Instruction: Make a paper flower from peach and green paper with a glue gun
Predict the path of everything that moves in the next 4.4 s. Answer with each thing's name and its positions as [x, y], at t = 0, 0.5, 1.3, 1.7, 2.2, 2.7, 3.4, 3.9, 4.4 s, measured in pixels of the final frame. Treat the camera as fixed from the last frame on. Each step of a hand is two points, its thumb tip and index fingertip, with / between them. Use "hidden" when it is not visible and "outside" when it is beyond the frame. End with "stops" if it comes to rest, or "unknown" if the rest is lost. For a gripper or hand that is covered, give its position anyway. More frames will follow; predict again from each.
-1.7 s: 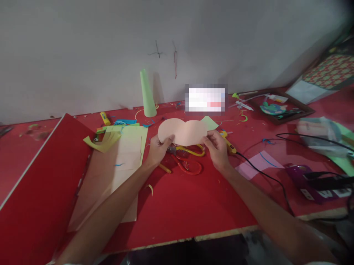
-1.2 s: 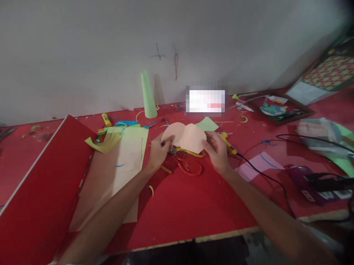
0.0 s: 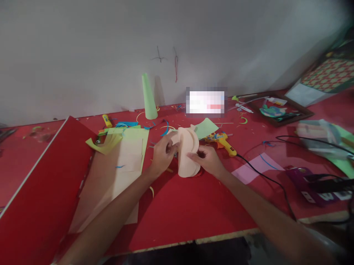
peach paper flower cutout: [188, 152] [190, 156] [187, 138] [189, 136] [192, 146] [194, 154] [190, 137] [189, 139] [179, 132]
left hand: [178, 143]/[178, 134] [187, 156]/[191, 141] [172, 136]/[169, 131] [172, 131]/[167, 135] [186, 144]/[189, 143] [181, 142]/[182, 143] [190, 147]/[187, 141] [190, 149]/[189, 141] unknown
right hand: [186, 155]/[197, 160] [187, 158]/[203, 163] [201, 140]/[205, 149] [205, 137]/[209, 148] [202, 140]/[195, 147] [201, 145]/[197, 145] [197, 144]/[198, 143] [197, 145]/[196, 147] [187, 163]/[191, 154]

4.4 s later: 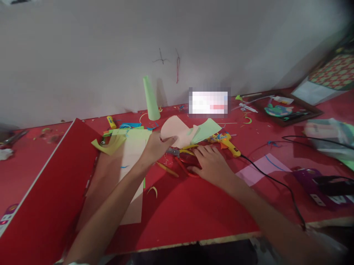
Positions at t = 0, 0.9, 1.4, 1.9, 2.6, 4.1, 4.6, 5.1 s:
peach paper flower cutout: [181, 132] [158, 116] [163, 118] [162, 112] [154, 105] [173, 122] [174, 123] [177, 127]
scissors with red and yellow handles: [183, 156] [185, 146] [196, 149] [195, 149] hidden [197, 152] hidden hidden
right hand: [189, 164]/[193, 155] [193, 153]/[193, 151] [187, 163]/[198, 161] [196, 163]/[192, 164] unknown

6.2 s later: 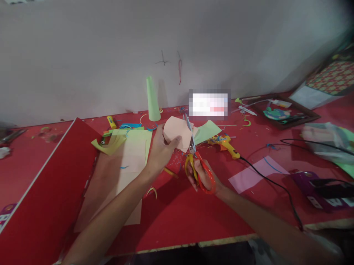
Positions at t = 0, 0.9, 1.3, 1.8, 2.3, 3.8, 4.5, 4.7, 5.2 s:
peach paper flower cutout: [178, 132] [162, 109] [162, 112] [164, 111] [165, 112] [163, 108] [163, 110] [163, 111] [166, 114]
scissors with red and yellow handles: [194, 154] [189, 135] [191, 138] [192, 137] [190, 140] [186, 144] stops
left hand: [181, 136]/[173, 125] [164, 115]/[158, 104] [165, 117]/[158, 107] [168, 117]/[159, 105] [169, 117]/[160, 106] [169, 122]/[153, 94] [168, 115]/[157, 99] [169, 115]/[156, 99] [172, 119]/[160, 102]
right hand: [196, 160]/[192, 173] [190, 137]/[182, 147] [195, 142]/[180, 151] [192, 142]/[185, 152] [190, 147]/[188, 156] [181, 155]/[186, 157] [185, 155]/[190, 160] [187, 156]/[190, 161] [187, 153]/[185, 158]

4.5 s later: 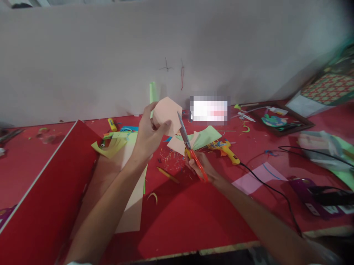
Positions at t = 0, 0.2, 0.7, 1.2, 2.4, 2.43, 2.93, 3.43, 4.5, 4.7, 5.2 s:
peach paper flower cutout: [168, 116] [167, 116] [170, 119] [172, 120] [173, 121] [173, 121] [175, 125] [179, 128] [185, 137] [189, 135] [182, 122]
scissors with red and yellow handles: [190, 149] [190, 149] [190, 148] hidden [190, 150] [190, 150] [192, 148] [193, 148] [206, 140] [209, 138] [183, 157]
left hand: [173, 120]/[161, 104] [174, 120]/[160, 104] [175, 124]/[164, 107] [178, 126]/[166, 108] [172, 123]/[165, 111] [172, 123]/[165, 111] [174, 128]/[169, 112] [177, 130]/[174, 114] [185, 137]/[182, 130] [192, 139]/[187, 131] [187, 131]/[175, 117]

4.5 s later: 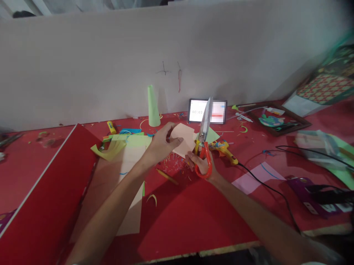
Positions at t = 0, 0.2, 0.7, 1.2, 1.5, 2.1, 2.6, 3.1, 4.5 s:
peach paper flower cutout: [184, 138] [187, 137] [180, 124] [181, 135] [184, 140] [191, 147] [190, 143] [184, 140] [178, 142]
scissors with red and yellow handles: [204, 141] [206, 139] [182, 158] [180, 161] [182, 163] stops
left hand: [183, 139]/[180, 132] [190, 140]/[185, 133] [184, 133]/[173, 120] [179, 138]/[178, 130] [182, 142]/[179, 131] [195, 150]/[194, 144] [180, 141]/[184, 142] [168, 139]/[179, 120] [167, 125]/[162, 119]

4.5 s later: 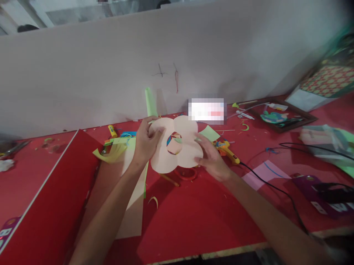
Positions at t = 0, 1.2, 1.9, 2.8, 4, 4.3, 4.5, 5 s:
peach paper flower cutout: [175, 144] [190, 144] [190, 147] [188, 140] [197, 148] [185, 155] [184, 155] [177, 143]
left hand: [164, 127]/[159, 121] [176, 142]/[177, 126] [186, 143]/[185, 127] [174, 134]/[171, 133] [189, 147]/[190, 141] [183, 144]/[188, 143] [185, 145]/[185, 135] [178, 137]/[172, 135]
right hand: [195, 157]/[194, 137] [205, 145]/[203, 132] [200, 151]/[196, 132] [206, 141]/[208, 133] [200, 146]/[200, 145] [197, 148]/[194, 147] [192, 153]/[191, 155] [187, 157]/[187, 156]

